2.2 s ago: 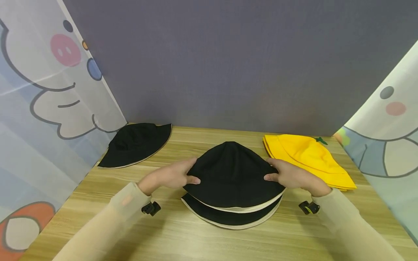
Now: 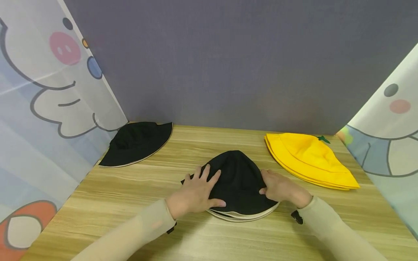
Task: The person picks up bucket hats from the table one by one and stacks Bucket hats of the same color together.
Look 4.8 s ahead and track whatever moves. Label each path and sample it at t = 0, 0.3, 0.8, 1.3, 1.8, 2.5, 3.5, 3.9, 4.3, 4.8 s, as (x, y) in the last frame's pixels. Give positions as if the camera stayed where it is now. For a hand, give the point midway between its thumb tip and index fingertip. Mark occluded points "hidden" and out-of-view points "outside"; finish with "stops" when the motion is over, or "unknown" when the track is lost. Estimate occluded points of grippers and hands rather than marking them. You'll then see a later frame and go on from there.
left hand: (223, 190) (224, 192) (224, 193) (223, 192) (213, 183) (189, 162) (144, 135) (130, 135) (124, 138) (116, 147)
right hand: (262, 182) (262, 184) (244, 192) (242, 198) stops

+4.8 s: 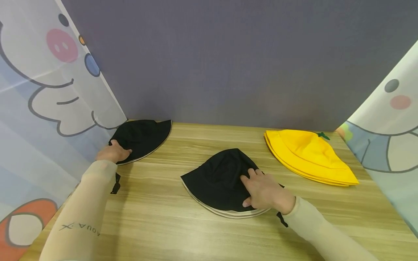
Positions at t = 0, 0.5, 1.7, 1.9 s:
black bucket hat with cream trim: (139, 139) hidden (161, 139) (164, 140)

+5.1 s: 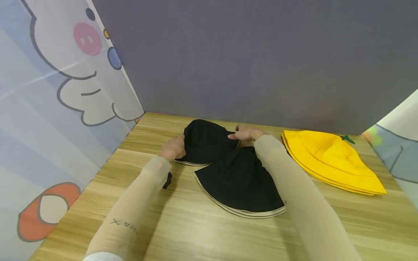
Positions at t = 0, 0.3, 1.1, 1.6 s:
black bucket hat with cream trim: (206, 142) (206, 142) (206, 139) (205, 131)
left hand: (181, 144) (181, 144) (179, 143) (174, 133)

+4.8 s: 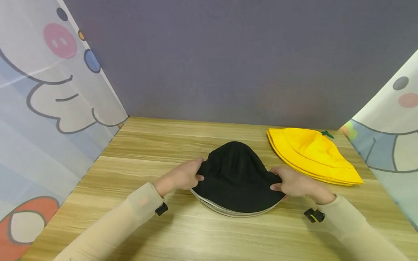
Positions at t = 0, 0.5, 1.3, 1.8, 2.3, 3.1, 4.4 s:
black bucket hat with cream trim: (236, 178) (235, 178) (233, 176) (232, 175) (227, 172) (209, 159) (192, 147)
left hand: (203, 174) (202, 175) (202, 171) (224, 186) (220, 185) (201, 172) (185, 158)
right hand: (271, 185) (269, 187) (251, 191) (244, 191) (239, 189) (220, 178) (201, 155)

